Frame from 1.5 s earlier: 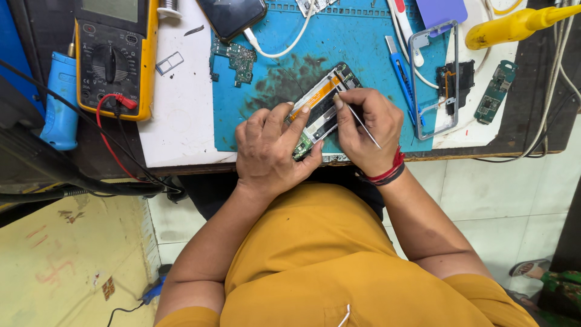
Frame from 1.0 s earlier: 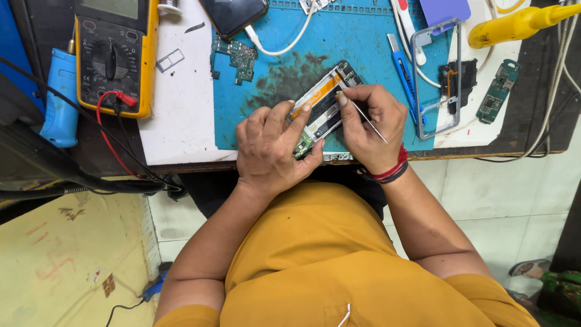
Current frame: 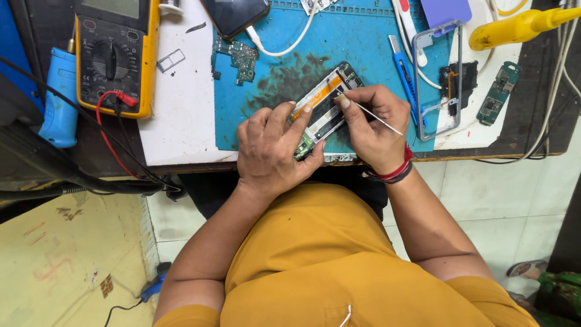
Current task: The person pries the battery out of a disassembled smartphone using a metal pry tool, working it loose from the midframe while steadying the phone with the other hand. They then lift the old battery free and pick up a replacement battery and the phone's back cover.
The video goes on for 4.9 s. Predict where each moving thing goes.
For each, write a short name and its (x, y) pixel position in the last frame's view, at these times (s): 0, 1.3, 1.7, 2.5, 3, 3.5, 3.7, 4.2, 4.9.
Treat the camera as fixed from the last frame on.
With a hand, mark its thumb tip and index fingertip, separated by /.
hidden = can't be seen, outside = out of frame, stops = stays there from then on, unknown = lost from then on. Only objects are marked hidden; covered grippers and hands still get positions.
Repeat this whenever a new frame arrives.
thin metal pry tool: (370, 113) (371, 110) (369, 111) (370, 113) (371, 109) (374, 111) (364, 132) (394, 98) (397, 105)
left hand: (320, 142)/(307, 110) (319, 142)/(306, 111) (320, 142)/(307, 110) (319, 142)/(307, 109) (319, 142)/(307, 109) (318, 140)/(301, 103) (322, 141)/(301, 103) (271, 117)/(261, 134) (307, 146)/(275, 97)
right hand: (344, 98)/(348, 98) (344, 98)/(347, 96) (343, 97)/(347, 95) (343, 99)/(347, 98) (346, 96)/(348, 93) (347, 102)/(351, 99) (334, 128)/(336, 123) (376, 90)/(377, 87) (389, 92)/(384, 77)

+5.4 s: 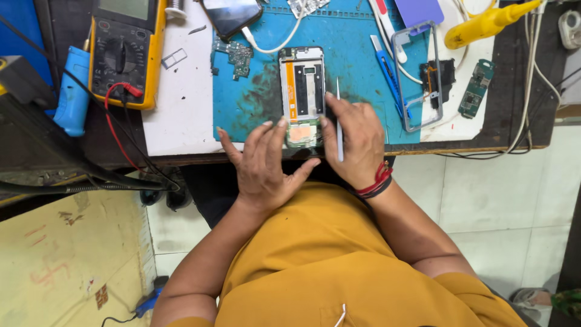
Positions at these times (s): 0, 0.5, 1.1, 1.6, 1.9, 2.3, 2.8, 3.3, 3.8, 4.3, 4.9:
thin metal pry tool: (340, 121) (367, 124) (364, 131) (353, 145) (357, 143) (353, 145) (356, 144) (350, 142) (356, 144) (347, 137) (360, 128)
left hand: (317, 159)/(280, 121) (315, 158)/(295, 71) (322, 149)/(284, 56) (329, 152)/(280, 66) (329, 154)/(281, 67) (330, 154)/(281, 67) (329, 155)/(279, 66) (329, 152)/(280, 65) (329, 151)/(281, 63) (329, 148)/(280, 63) (299, 143)/(304, 74)
right hand: (325, 117)/(329, 94) (346, 104)/(348, 87) (346, 118)/(347, 96) (331, 130)/(331, 122) (336, 127)/(332, 120) (336, 126)/(331, 121) (331, 127)/(330, 122) (333, 125)/(329, 118) (332, 125)/(331, 118) (332, 121)/(327, 112) (347, 117)/(346, 104)

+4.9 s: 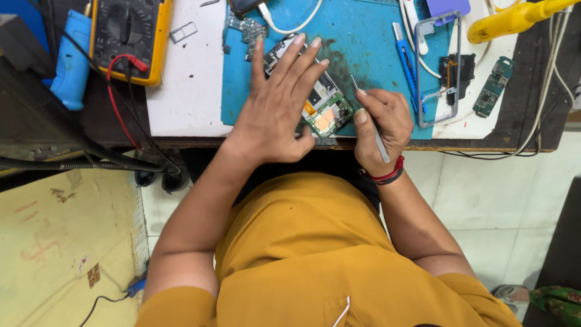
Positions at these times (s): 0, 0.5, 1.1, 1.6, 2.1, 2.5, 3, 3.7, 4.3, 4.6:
disassembled smartphone: (311, 88) (309, 104) (311, 106) (309, 102) (313, 100) stops
thin metal pry tool: (371, 120) (351, 124) (350, 128) (351, 124) (350, 117) (345, 123) (346, 122) (345, 120) (350, 117) (350, 117)
left hand: (306, 131)/(317, 59) (322, 130)/(300, 65) (324, 132)/(299, 69) (325, 130)/(299, 73) (330, 124)/(299, 80) (327, 124)/(300, 78) (330, 125)/(301, 78) stops
right hand: (358, 108)/(359, 94) (341, 116)/(343, 111) (339, 117)/(341, 111) (340, 111)/(344, 107) (340, 106)/(345, 101) (334, 111)/(336, 104) (338, 110)/(340, 104) (332, 109)/(337, 105) (338, 102)/(342, 97) (340, 102)/(343, 96)

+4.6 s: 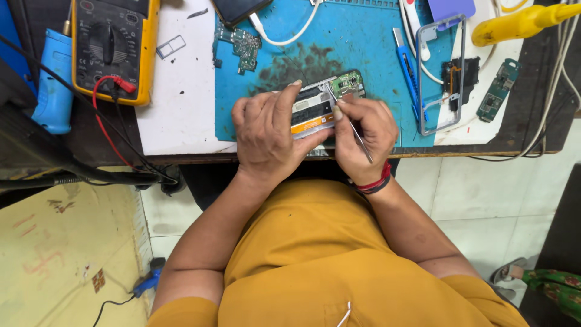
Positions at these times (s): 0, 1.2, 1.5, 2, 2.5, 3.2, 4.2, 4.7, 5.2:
right hand: (339, 109)/(342, 103) (335, 112)/(339, 107) (336, 112)/(338, 109) (336, 113)/(339, 108) (338, 112)/(341, 107) (330, 115)/(332, 110) (336, 110)/(340, 105) (331, 114)/(334, 109) (327, 114)/(329, 110)

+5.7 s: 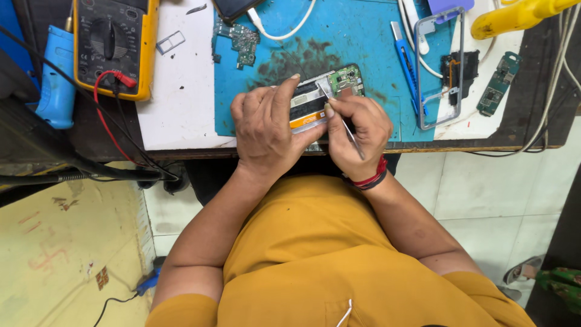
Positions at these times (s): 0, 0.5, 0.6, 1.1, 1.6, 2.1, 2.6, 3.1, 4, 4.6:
thin metal pry tool: (341, 121) (341, 124) (339, 123) (339, 125) (336, 128) (340, 122) (334, 125) (338, 120) (330, 127) (332, 129)
left hand: (326, 124)/(295, 77) (323, 126)/(295, 77) (324, 125)/(295, 76) (325, 124)/(296, 75) (322, 125)/(296, 74) (324, 124)/(296, 76) (319, 123)/(294, 76) (322, 123)/(295, 76) (320, 122)/(296, 73) (311, 134)/(287, 73)
right hand: (331, 107)/(334, 102) (328, 110)/(330, 107) (329, 110)/(331, 104) (327, 111)/(329, 108) (323, 119)/(322, 114) (329, 108)/(331, 103) (321, 114)/(322, 110) (328, 107)/(329, 100) (319, 117)/(318, 110) (319, 118)/(320, 112)

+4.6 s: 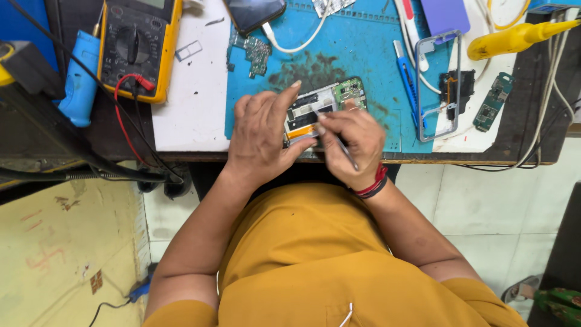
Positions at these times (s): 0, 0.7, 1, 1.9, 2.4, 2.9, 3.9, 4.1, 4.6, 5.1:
right hand: (324, 127)/(325, 121) (326, 121)/(329, 115) (328, 118)/(331, 112) (331, 118)/(330, 110) (325, 123)/(328, 120) (327, 121)/(329, 116) (327, 117)/(330, 112) (327, 119)/(330, 114) (327, 122)/(328, 118) (333, 118)/(336, 113)

